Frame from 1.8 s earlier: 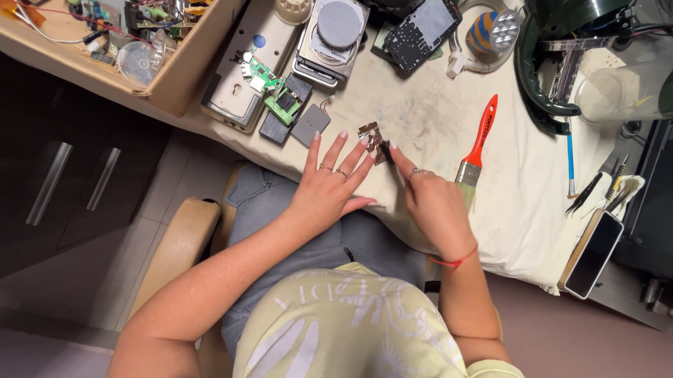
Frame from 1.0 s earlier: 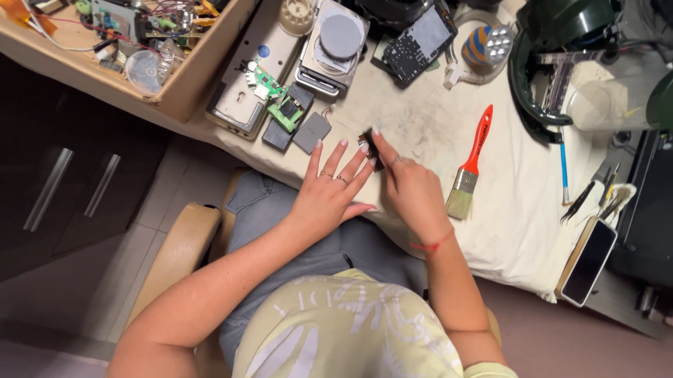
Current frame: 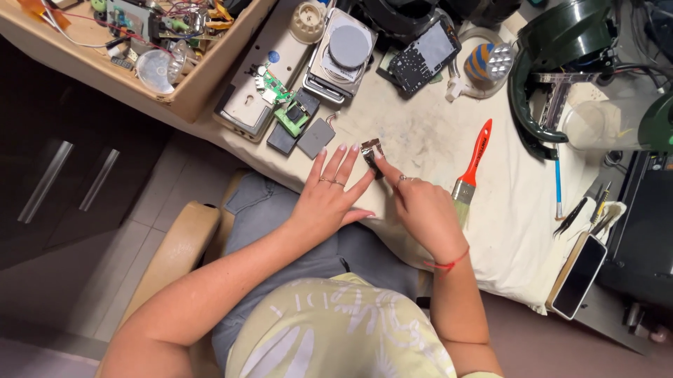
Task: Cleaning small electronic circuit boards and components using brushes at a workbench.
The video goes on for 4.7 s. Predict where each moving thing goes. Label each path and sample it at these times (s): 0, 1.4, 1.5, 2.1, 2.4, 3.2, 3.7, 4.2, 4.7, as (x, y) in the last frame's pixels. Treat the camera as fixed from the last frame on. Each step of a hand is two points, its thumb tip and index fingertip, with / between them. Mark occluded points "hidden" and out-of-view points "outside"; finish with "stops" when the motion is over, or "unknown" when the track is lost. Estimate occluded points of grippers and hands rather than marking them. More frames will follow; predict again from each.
small black brush: (373, 164) (380, 165) (379, 160) (379, 167) (382, 161) (390, 164) (386, 157) stops
left hand: (374, 214)/(373, 171) (376, 216)/(373, 156) (376, 214)/(371, 153) (376, 214)/(371, 155) (375, 214)/(374, 159) stops
right hand: (399, 190)/(379, 161) (395, 188)/(381, 156) (391, 177)/(378, 143) (396, 198)/(381, 165) (396, 181)/(386, 145) (404, 189)/(390, 157) (401, 182)/(389, 148) stops

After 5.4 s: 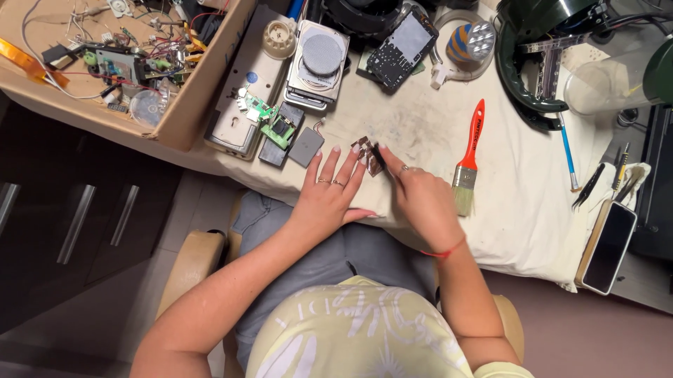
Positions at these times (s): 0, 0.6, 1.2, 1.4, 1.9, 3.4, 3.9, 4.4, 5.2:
small black brush: (379, 158) (400, 159) (410, 168) (406, 175) (412, 173) (388, 170) (380, 174) (389, 169) (368, 176)
small copper-brown circuit board: (367, 155) (367, 155) (368, 162) (373, 172) (373, 172) (374, 178) (370, 179) (376, 177) (377, 172)
left hand: (375, 213)/(364, 161) (373, 213)/(367, 165) (377, 212)/(366, 157) (381, 212)/(368, 174) (366, 190)/(363, 155) (367, 205)/(374, 194) (366, 203)/(372, 194) (368, 206)/(373, 193) (369, 205)/(368, 196)
right hand: (400, 176)/(382, 150) (406, 176)/(410, 151) (419, 182)/(418, 189) (415, 188)/(418, 190) (420, 186)/(420, 188) (404, 190)/(390, 165) (398, 196)/(382, 171) (404, 188)/(390, 162) (390, 196)/(370, 170)

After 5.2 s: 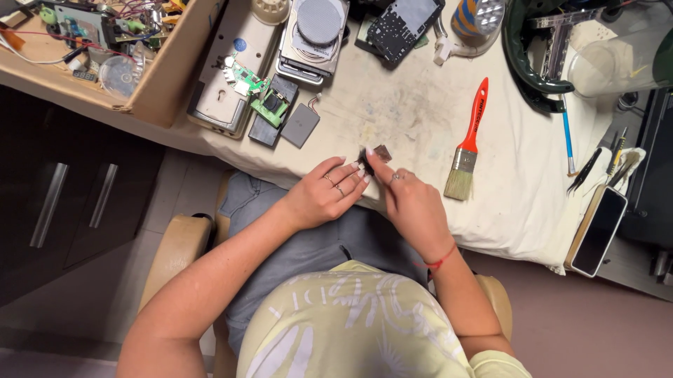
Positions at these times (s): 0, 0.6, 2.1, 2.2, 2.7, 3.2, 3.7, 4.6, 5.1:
small black brush: (366, 161) (366, 161) (372, 174) (363, 172) (369, 181) (419, 174) (424, 172) (353, 168) (380, 148)
small copper-brown circuit board: (376, 156) (372, 162) (381, 171) (384, 169) (382, 175) (383, 176) (385, 174) (366, 150) (360, 154)
left hand: (366, 192)/(366, 182) (366, 191)/(356, 183) (364, 190)/(356, 187) (364, 190)/(356, 188) (365, 190)/(356, 186) (371, 194)/(374, 176) (375, 182)/(377, 173) (357, 173)/(353, 141) (356, 170)/(353, 141)
right hand: (388, 183)/(368, 154) (387, 184)/(367, 154) (397, 195)/(374, 172) (384, 192)/(362, 167) (398, 205)/(374, 181) (433, 194)/(425, 163) (435, 188)/(429, 159) (375, 193)/(354, 165) (398, 173)/(383, 142)

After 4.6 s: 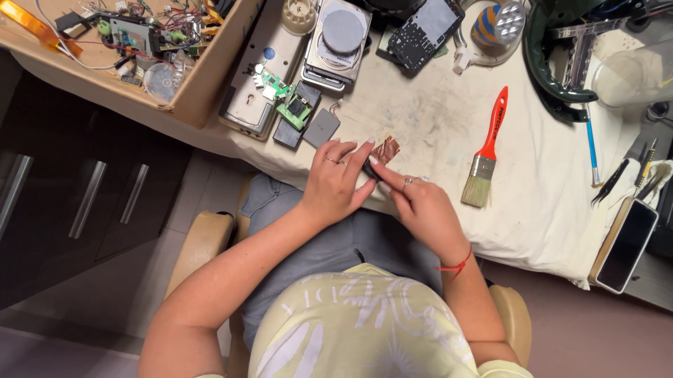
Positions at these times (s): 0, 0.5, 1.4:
small black brush: (371, 169) (397, 150) (413, 145)
small copper-brown circuit board: (384, 152) (378, 155) (369, 139)
left hand: (374, 175)/(372, 142) (374, 172)/(372, 142) (366, 162)/(363, 151)
right hand: (393, 194)/(372, 167) (416, 175)/(401, 144) (423, 161)/(422, 135)

